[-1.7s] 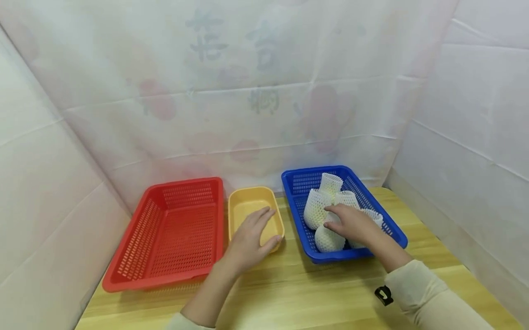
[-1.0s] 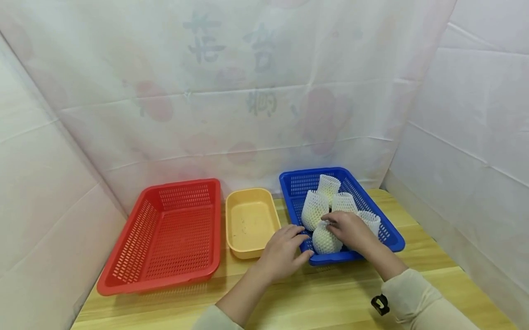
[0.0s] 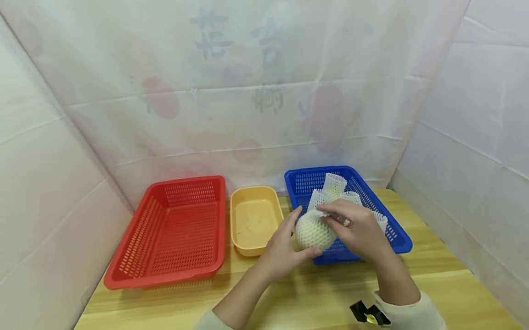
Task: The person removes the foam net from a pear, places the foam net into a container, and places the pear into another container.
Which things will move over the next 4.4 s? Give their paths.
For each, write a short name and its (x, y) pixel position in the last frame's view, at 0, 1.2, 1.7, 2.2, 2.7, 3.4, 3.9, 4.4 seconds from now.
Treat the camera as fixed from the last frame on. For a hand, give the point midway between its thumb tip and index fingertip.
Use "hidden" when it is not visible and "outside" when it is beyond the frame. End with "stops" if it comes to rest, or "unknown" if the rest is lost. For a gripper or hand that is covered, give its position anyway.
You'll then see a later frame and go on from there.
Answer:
yellow pear: (313, 234) (275, 278) (272, 282) stops
white foam net: (315, 230) (274, 274) stops
left hand: (316, 229) (286, 273) (281, 276) (280, 276) (279, 276) (281, 272) stops
right hand: (324, 217) (272, 263) (267, 268) (275, 267) stops

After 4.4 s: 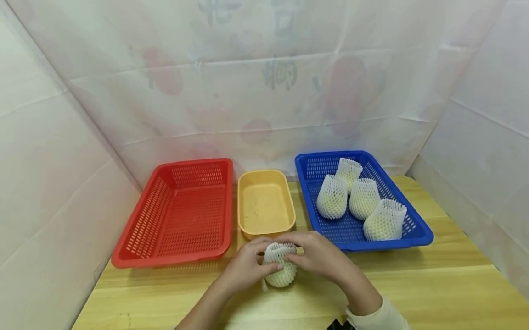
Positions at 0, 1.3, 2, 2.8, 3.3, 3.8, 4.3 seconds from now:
right hand: (282, 253) (282, 253) (288, 262) stops

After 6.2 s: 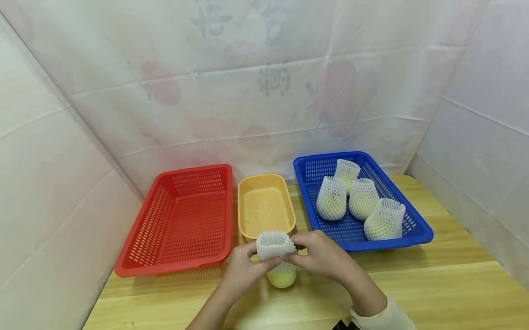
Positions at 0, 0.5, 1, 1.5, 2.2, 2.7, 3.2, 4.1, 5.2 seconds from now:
yellow pear: (281, 274) (281, 274) (281, 274) (281, 274) (282, 274) (281, 274) (281, 274) (273, 280) (270, 279)
white foam net: (277, 251) (276, 249) (275, 242) (272, 239) (271, 234) (269, 233) (267, 215) (258, 205) (258, 214)
left hand: (283, 257) (281, 255) (281, 256) (278, 252) (283, 255) (284, 253) (290, 262) (281, 271) (278, 271)
right hand: (289, 260) (288, 262) (289, 258) (286, 254) (289, 245) (288, 242) (285, 227) (269, 208) (265, 220)

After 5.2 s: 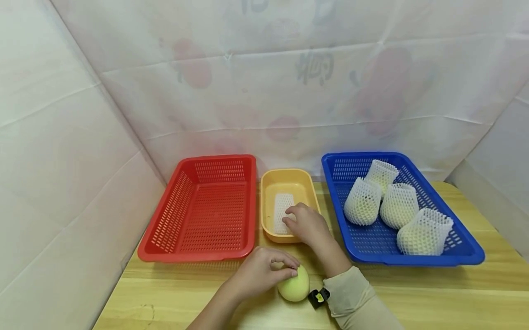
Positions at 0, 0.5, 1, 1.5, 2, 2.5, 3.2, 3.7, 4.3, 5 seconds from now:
yellow pear: (293, 284) (293, 284) (294, 285) (294, 285) (293, 284) (292, 276) (288, 259) (284, 253) (283, 247) (284, 242)
left hand: (303, 277) (303, 276) (304, 276) (304, 279) (303, 287) (305, 280) (297, 254) (291, 247) (286, 241) (281, 240)
right hand: (288, 218) (284, 224) (284, 232) (292, 267) (295, 275) (295, 269) (293, 251) (292, 249) (287, 249) (287, 244)

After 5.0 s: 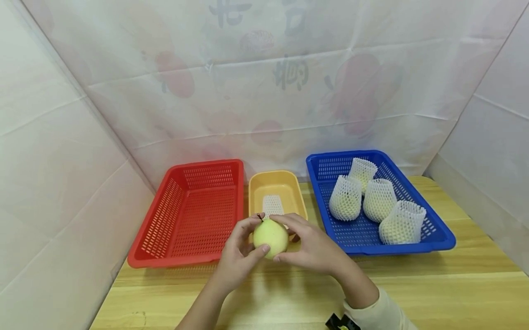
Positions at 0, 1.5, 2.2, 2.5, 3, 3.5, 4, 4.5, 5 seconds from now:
yellow pear: (270, 238) (250, 230) (229, 224) (224, 223) (212, 221) (216, 229) (222, 239) stops
left hand: (268, 237) (252, 230) (236, 219) (233, 217) (220, 219) (223, 229) (226, 241) stops
right hand: (273, 241) (256, 232) (235, 226) (233, 230) (233, 246) (233, 249) (234, 251) (235, 254) (235, 255)

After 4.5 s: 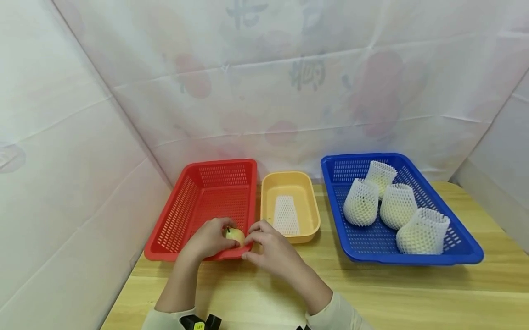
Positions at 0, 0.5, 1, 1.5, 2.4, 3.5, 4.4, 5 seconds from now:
pear wrapped in white foam net: (422, 234) (422, 234) (422, 234) (422, 234) (422, 234) (421, 234) (406, 220) (368, 240)
left hand: (241, 239) (241, 240) (241, 240) (239, 240) (249, 224) (359, 257) (365, 252) (367, 241)
right hand: (245, 254) (245, 255) (249, 255) (331, 219) (428, 215) (431, 217) (431, 201) (389, 223)

